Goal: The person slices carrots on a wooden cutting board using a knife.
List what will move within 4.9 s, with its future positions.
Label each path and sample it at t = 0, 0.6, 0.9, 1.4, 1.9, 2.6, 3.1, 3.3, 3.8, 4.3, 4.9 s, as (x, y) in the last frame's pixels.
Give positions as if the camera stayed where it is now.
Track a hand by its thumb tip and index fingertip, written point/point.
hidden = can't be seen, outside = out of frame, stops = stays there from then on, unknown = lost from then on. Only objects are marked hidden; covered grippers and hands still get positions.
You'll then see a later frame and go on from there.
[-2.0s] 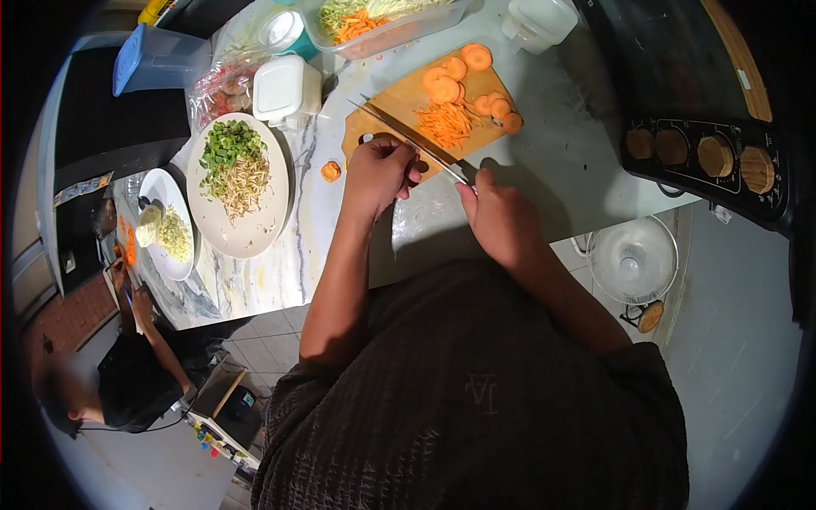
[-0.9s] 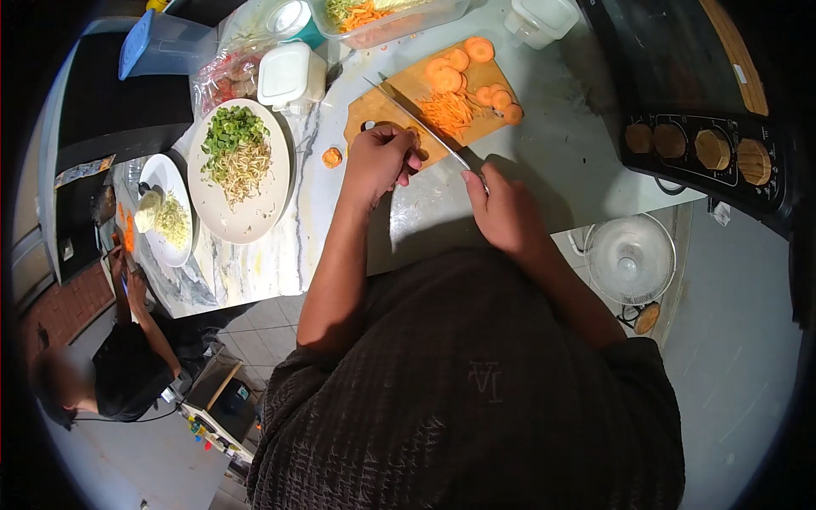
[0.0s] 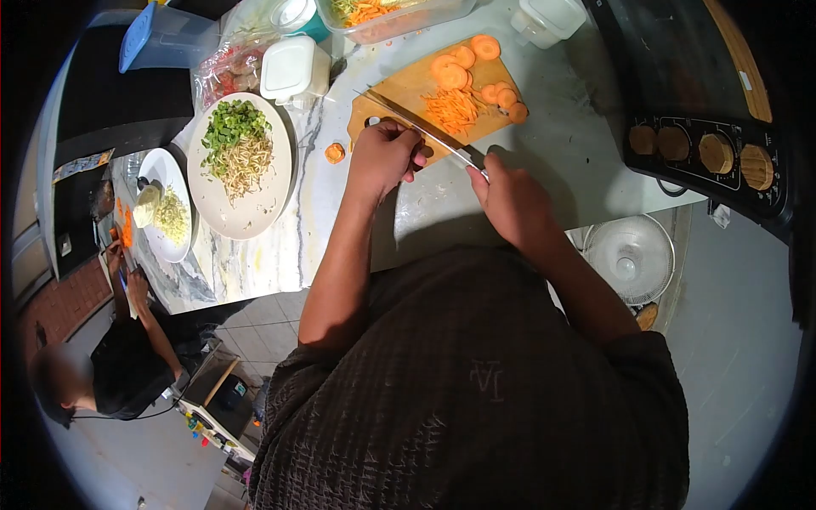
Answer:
kitchen knife: (436, 135) (442, 131) (439, 130) (433, 130) (435, 130) (444, 128) (462, 125) (462, 136) (466, 136) (461, 138) (554, 110)
left hand: (417, 132)/(420, 147) (418, 129)/(419, 146) (416, 131)/(418, 149) (420, 132)/(419, 148) (418, 131)/(419, 145) (417, 128)/(419, 148) (411, 118)/(414, 121) (400, 108)/(378, 108) (456, 114)/(424, 92) (439, 99)/(417, 85) (490, 103)/(491, 85)
right hand: (471, 174)/(492, 177) (474, 172)/(494, 179) (474, 175)/(493, 183) (473, 175)/(491, 185) (473, 171)/(495, 178) (483, 174)/(508, 182) (501, 169)/(520, 173) (501, 172)/(523, 174) (494, 167)/(519, 165) (487, 169)/(513, 165) (567, 174)/(562, 189)

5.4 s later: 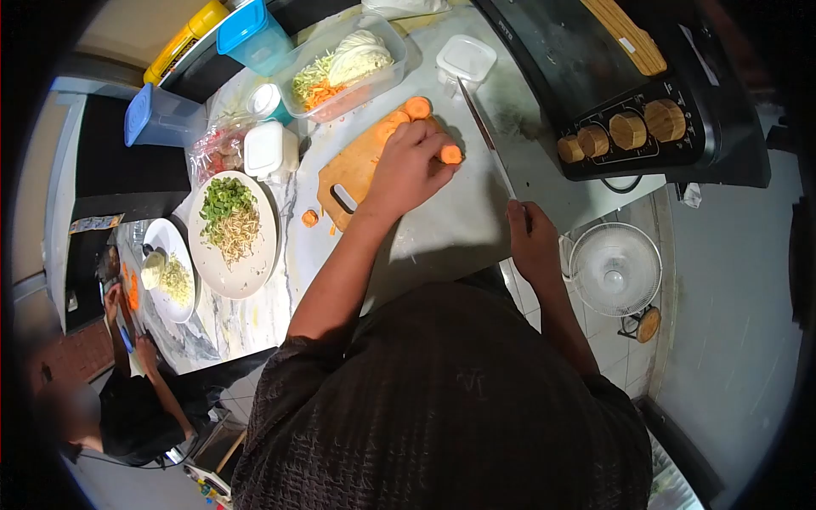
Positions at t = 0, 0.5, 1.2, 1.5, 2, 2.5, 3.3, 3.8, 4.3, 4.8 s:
kitchen knife: (492, 148) (404, 176) (395, 192) (393, 193) (397, 185) (401, 188) (399, 190) (394, 186) (389, 182) (382, 177)
stack of round carrot slices: (450, 154) (366, 192) (362, 194) (359, 197) (360, 195) (360, 194) (362, 190) stops
left hand: (452, 172)/(449, 149) (375, 200)/(358, 186) (343, 194)/(343, 206) (360, 200)/(350, 194) (363, 204)/(336, 183) (362, 193)/(339, 200) (361, 194)/(351, 195) (367, 191)/(353, 201) (371, 187)/(359, 196) (368, 185)/(359, 195)
right hand: (512, 202)/(513, 217) (440, 218)/(449, 230) (429, 229)/(439, 241) (431, 231)/(439, 240) (430, 228)/(442, 238) (428, 227)/(445, 240) (424, 230)/(440, 242) (426, 226)/(435, 234) (425, 222)/(431, 231) (412, 215)/(424, 220)

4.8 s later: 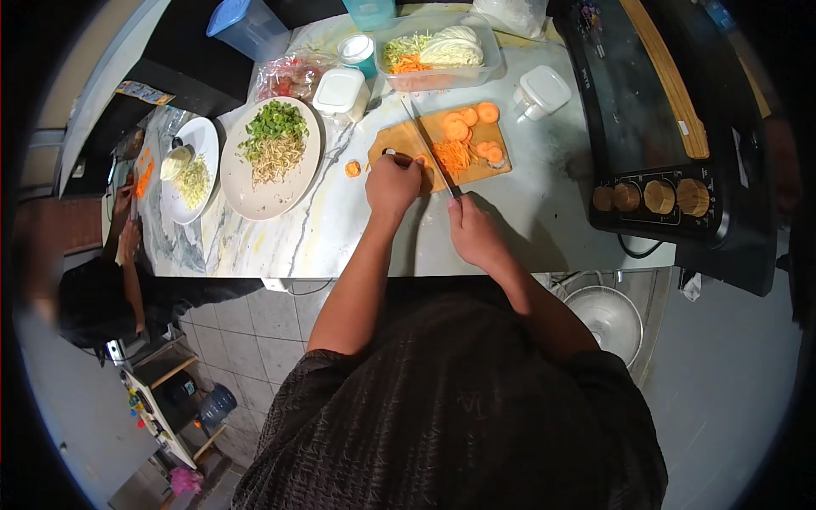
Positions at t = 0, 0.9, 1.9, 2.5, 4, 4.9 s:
left hand: (420, 160)/(407, 167) (420, 161)/(416, 177) (423, 159)/(421, 181) (422, 158)/(422, 178) (421, 162)/(418, 173) (422, 163)/(418, 172)

